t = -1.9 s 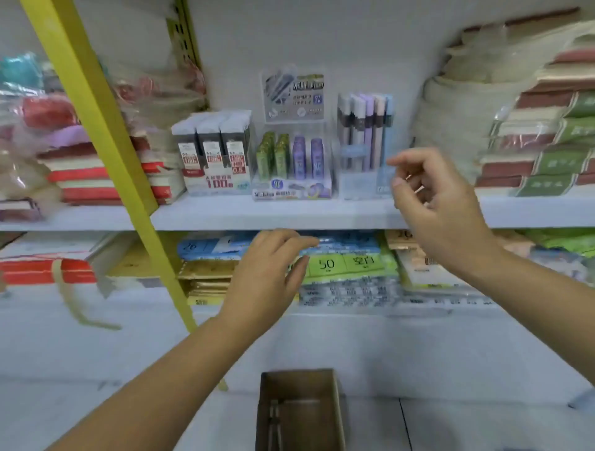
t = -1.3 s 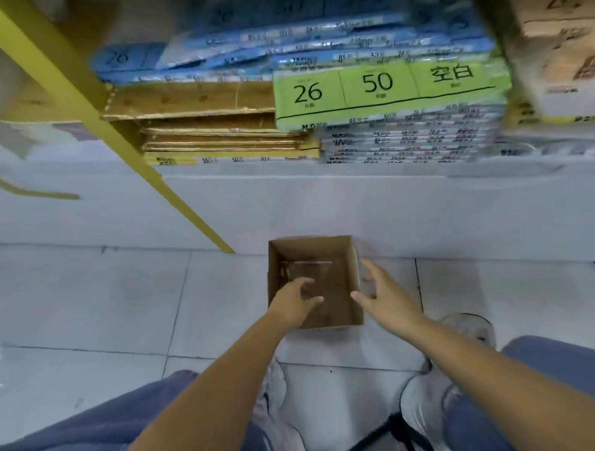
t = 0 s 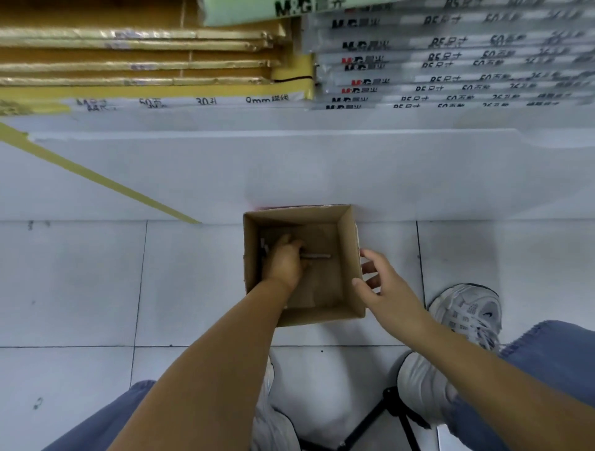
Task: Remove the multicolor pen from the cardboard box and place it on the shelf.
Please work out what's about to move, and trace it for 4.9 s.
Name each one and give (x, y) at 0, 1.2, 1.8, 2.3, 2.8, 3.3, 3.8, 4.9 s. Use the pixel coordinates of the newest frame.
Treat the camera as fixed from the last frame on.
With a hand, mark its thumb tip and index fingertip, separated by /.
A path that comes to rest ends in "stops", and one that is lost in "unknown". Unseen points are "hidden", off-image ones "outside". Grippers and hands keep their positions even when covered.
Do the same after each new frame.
grey pen: hidden (231, 280) (233, 288) (236, 287) (227, 278) (308, 189) hidden hidden
pale pink pen: (311, 256) (311, 256) (276, 267) (270, 265) (274, 253) (409, 144) hidden hidden
left hand: (303, 254)/(304, 245) (253, 290)/(245, 281) (252, 296)/(249, 287) (253, 296)/(251, 288) (257, 288)/(246, 279) (371, 254)/(359, 272) unknown
right hand: (353, 276)/(354, 250) (291, 275)/(286, 260) (275, 270)/(279, 273) (267, 272)/(267, 270) (263, 262)/(259, 255) (368, 229)/(365, 241) unknown

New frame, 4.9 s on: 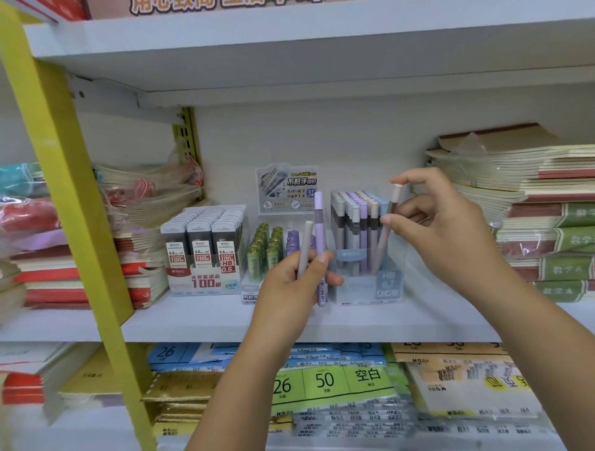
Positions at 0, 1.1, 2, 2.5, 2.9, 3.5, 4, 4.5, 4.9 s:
grey pen: (304, 254) (305, 253) (314, 242) (314, 242) (313, 242) (353, 240) (346, 274) (366, 198) (347, 225)
purple pen: (320, 245) (332, 241) (380, 232) (370, 241) (370, 241) hidden hidden hidden hidden
pale pink pen: (386, 229) (374, 239) stops
left hand: (322, 249)/(335, 253) (331, 252)/(339, 256) (310, 251)/(321, 248) (309, 249)/(323, 240) (308, 255)/(321, 243) (344, 271)/(349, 248) (313, 253)/(308, 243) (340, 273)/(318, 231) (346, 293)/(329, 255)
right hand: (379, 216)/(391, 184) (385, 214)/(379, 194) (379, 207)/(386, 190) (368, 214)/(364, 199) (370, 212)/(363, 193) (356, 216)/(350, 200) (347, 275)/(341, 260) (373, 184)/(393, 140) (342, 220)/(339, 187)

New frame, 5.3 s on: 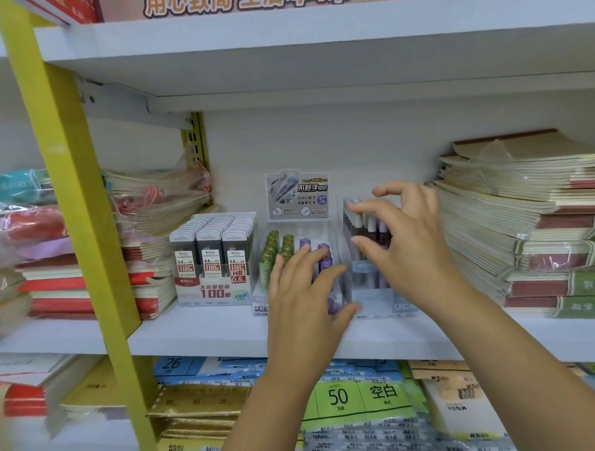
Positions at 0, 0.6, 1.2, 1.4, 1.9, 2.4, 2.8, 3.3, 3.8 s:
left hand: (362, 307)/(346, 267) (346, 292)/(327, 246) (330, 257)/(324, 226) (330, 261)/(328, 238) (319, 264)/(320, 238) (273, 249)/(273, 220) (230, 246)/(228, 214) (219, 244)/(216, 213) (225, 244)/(222, 209)
right hand: (355, 238)/(353, 206) (373, 288)/(389, 227) (358, 215)/(353, 190) (354, 222)/(349, 199) (341, 216)/(336, 192) (321, 218)/(310, 195) (270, 261)/(274, 237) (219, 234)/(221, 210) (237, 234)/(240, 205)

